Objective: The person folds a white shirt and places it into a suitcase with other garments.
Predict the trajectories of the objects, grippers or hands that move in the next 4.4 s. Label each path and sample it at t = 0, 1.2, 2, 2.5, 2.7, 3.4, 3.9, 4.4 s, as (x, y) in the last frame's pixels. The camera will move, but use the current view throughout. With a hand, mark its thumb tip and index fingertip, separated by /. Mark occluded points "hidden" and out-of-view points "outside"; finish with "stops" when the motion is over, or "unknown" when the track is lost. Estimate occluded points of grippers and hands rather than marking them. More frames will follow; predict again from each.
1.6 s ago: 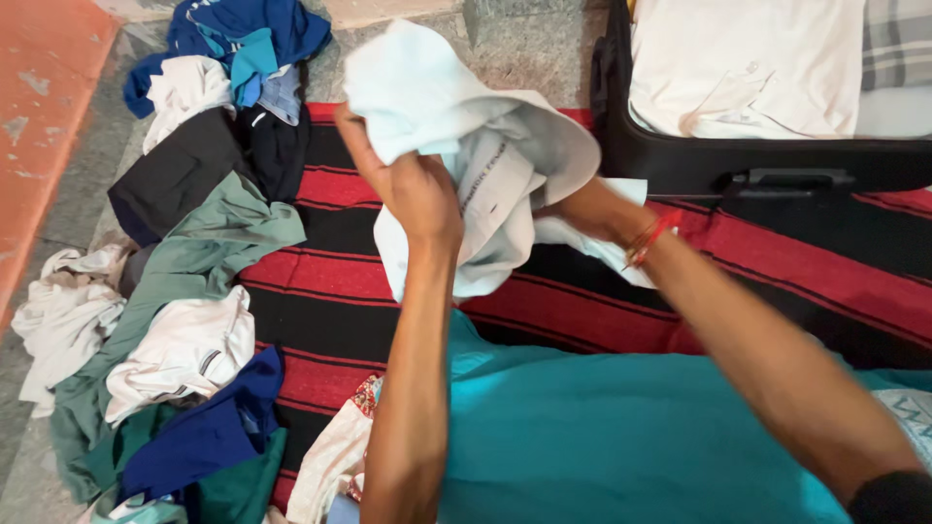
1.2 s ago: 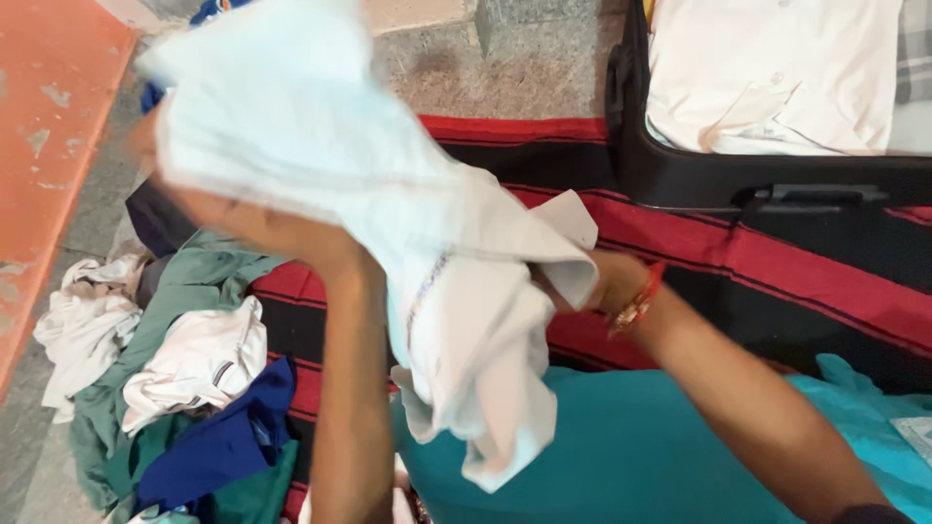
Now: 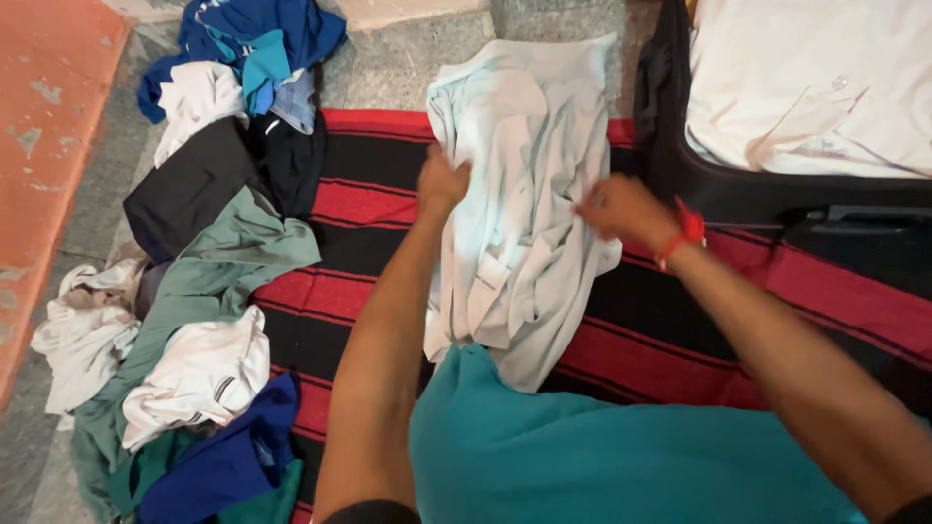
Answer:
white long-sleeved button-up shirt: (521, 204) (536, 176) (529, 183) (514, 201) (506, 211) (515, 199) (515, 207) (506, 211)
left hand: (469, 160)/(441, 144) (504, 216)/(519, 213) (463, 218)/(479, 218) (407, 261)/(405, 253) (390, 261)/(367, 235) (475, 304)/(477, 263) (468, 278)/(481, 279) (491, 326)/(499, 321)
right hand: (576, 208)/(593, 205) (545, 259)/(536, 246) (611, 220)/(613, 199) (580, 259)/(567, 244) (563, 311)/(555, 287) (680, 280)/(723, 246) (788, 261)/(798, 249) (732, 267)/(746, 245)

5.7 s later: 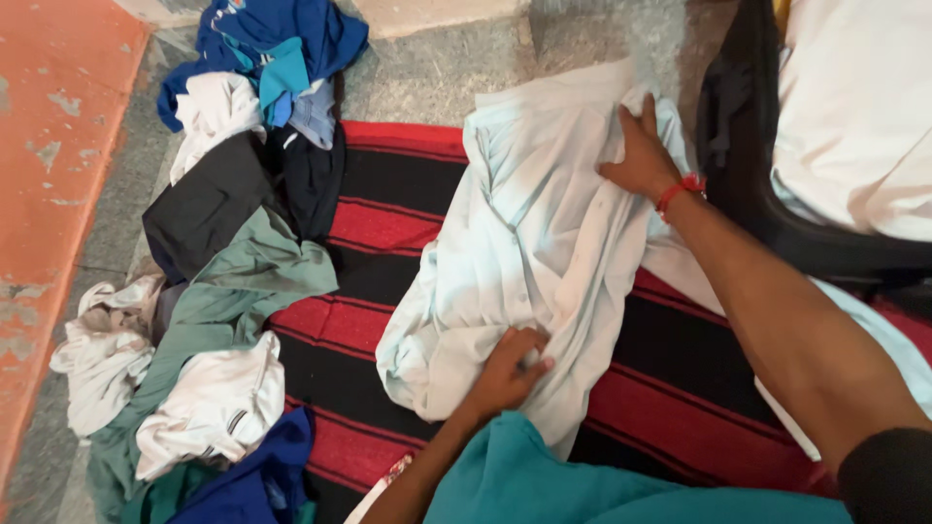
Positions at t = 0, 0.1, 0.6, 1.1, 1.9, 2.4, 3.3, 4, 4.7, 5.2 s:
white long-sleeved button-up shirt: (536, 247) (539, 240) (545, 264) (539, 281) (539, 275) (531, 267) (546, 274) (560, 273) stops
left hand: (549, 360)/(543, 352) (540, 342)/(531, 352) (522, 333)/(505, 344) (424, 363)/(416, 363) (522, 447)/(515, 442) (534, 482)/(526, 473) outside (507, 188)/(463, 186) (555, 136)/(531, 117) (554, 98)/(543, 101)
right hand: (608, 155)/(627, 92) (622, 148)/(634, 97) (630, 169)/(632, 161) (673, 201)/(658, 180) (664, 139)/(675, 117) (643, 170)/(643, 154) (647, 204)/(650, 193) (627, 216)/(618, 178) (630, 220)/(622, 181) (624, 223)/(618, 181)

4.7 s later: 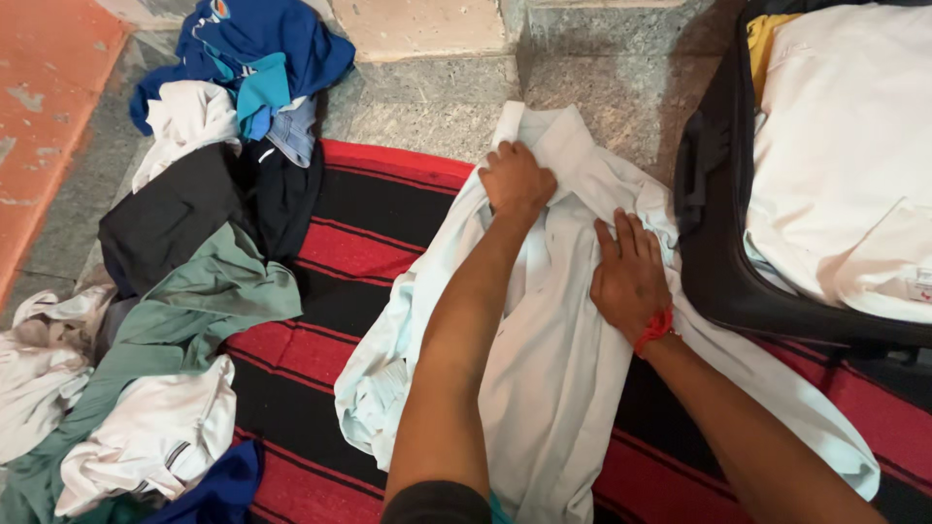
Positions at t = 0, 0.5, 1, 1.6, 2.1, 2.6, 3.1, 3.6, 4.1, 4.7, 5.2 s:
white long-sleeved button-up shirt: (539, 313) (539, 308) (539, 308) (548, 306) (528, 318) (522, 307) (521, 282) (527, 287) (518, 303) (521, 299) (520, 292)
left hand: (539, 170)/(518, 150) (541, 133)/(531, 134) (553, 146)/(542, 139) (566, 101)/(563, 86) (522, 254)/(510, 253) (431, 322)/(409, 307) (327, 360)/(326, 351) (347, 310)/(303, 291) (355, 217)/(347, 239) (430, 158)/(393, 142) (523, 130)/(497, 114)
right hand: (606, 262)/(601, 222) (600, 264)/(597, 222) (600, 266)/(595, 224) (584, 277)/(584, 254) (582, 272)/(574, 247) (523, 377)/(505, 356) (492, 431)/(481, 415) (499, 428)/(492, 418) (489, 425)/(489, 393) stops

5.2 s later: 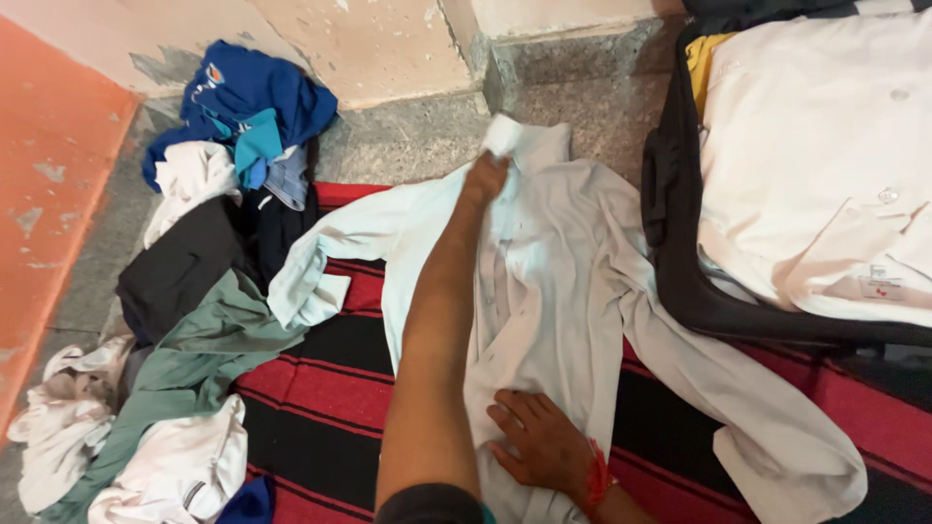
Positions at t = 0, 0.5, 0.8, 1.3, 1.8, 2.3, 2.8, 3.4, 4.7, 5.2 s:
white long-sleeved button-up shirt: (517, 313) (523, 306) (517, 304) (515, 290) (504, 312) (510, 308) (504, 329) (501, 320) (497, 320) (495, 307)
left hand: (510, 158)/(484, 144) (557, 177)/(524, 142) (461, 283)/(443, 263) (391, 426)/(387, 418) (343, 469)/(341, 478) (339, 473)/(328, 457) (441, 463)/(426, 449) (414, 494)/(411, 491) (576, 441)/(592, 374) (535, 241)/(534, 210)
right hand: (494, 449)/(493, 409) (491, 471)/(479, 423) (491, 480)/(475, 425) (500, 462)/(502, 403) (520, 443)/(517, 403) (532, 468)/(524, 432) (600, 437)/(620, 415) (599, 435)/(617, 415) (578, 278)/(597, 243) (564, 265)/(603, 228)

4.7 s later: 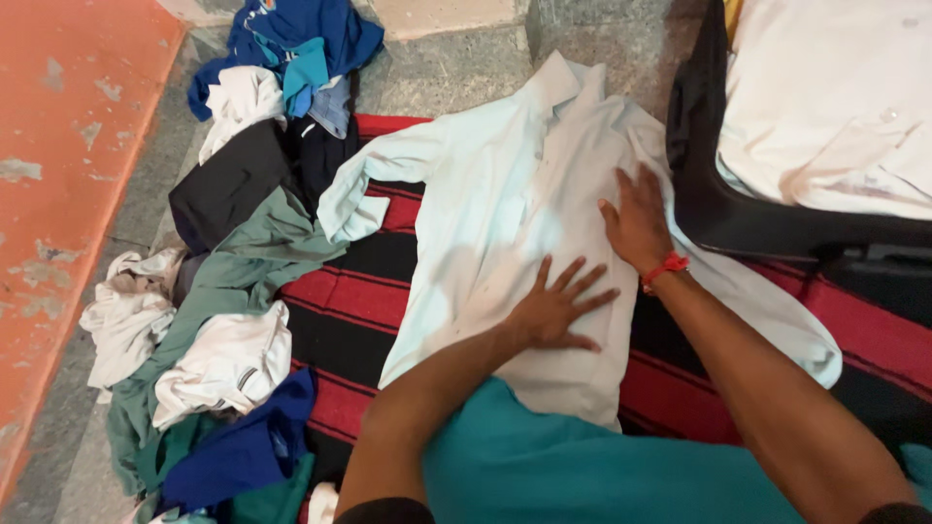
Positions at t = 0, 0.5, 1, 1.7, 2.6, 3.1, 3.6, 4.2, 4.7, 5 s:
white long-sleeved button-up shirt: (527, 240) (525, 231) (531, 233) (533, 236) (532, 235) (529, 229) (532, 222) (530, 225) stops
left hand: (594, 348)/(613, 290) (567, 169)/(568, 138) (580, 135)/(563, 101) (571, 142)/(555, 103) (608, 150)/(583, 113) (517, 147)/(507, 141) (433, 146)/(427, 148) (300, 195)/(292, 190) (291, 255)/(274, 246) (311, 215)/(288, 209)
right hand: (606, 203)/(626, 171) (593, 192)/(634, 157) (606, 175)/(644, 147) (612, 139)/(655, 118) (602, 181)/(639, 150) (568, 212)/(591, 176) stops

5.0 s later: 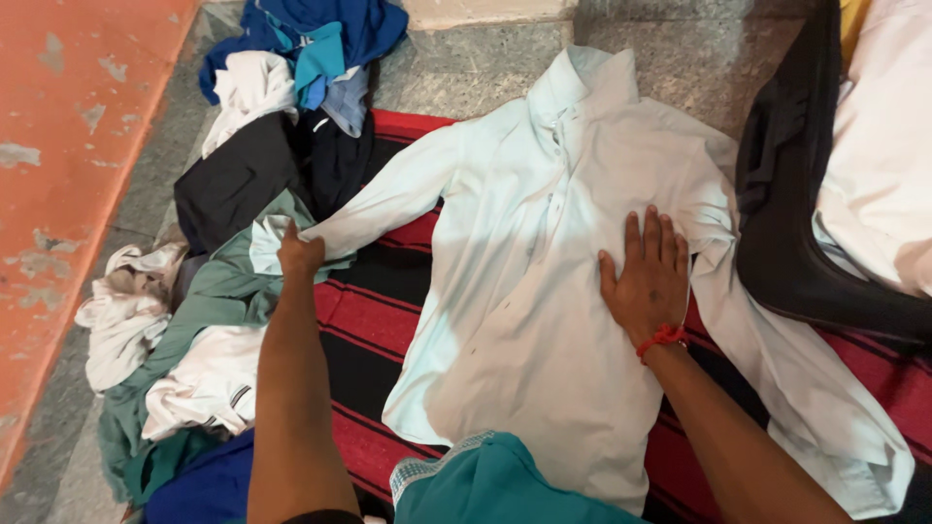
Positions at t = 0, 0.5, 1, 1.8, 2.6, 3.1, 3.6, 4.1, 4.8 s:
left hand: (309, 226)/(286, 217) (278, 277)/(268, 307) (436, 161)/(435, 149) (440, 184)/(424, 189) (409, 322)/(390, 327) (372, 391)/(365, 394) (438, 400)/(431, 413) (452, 445)/(453, 436) (465, 442)/(464, 428)

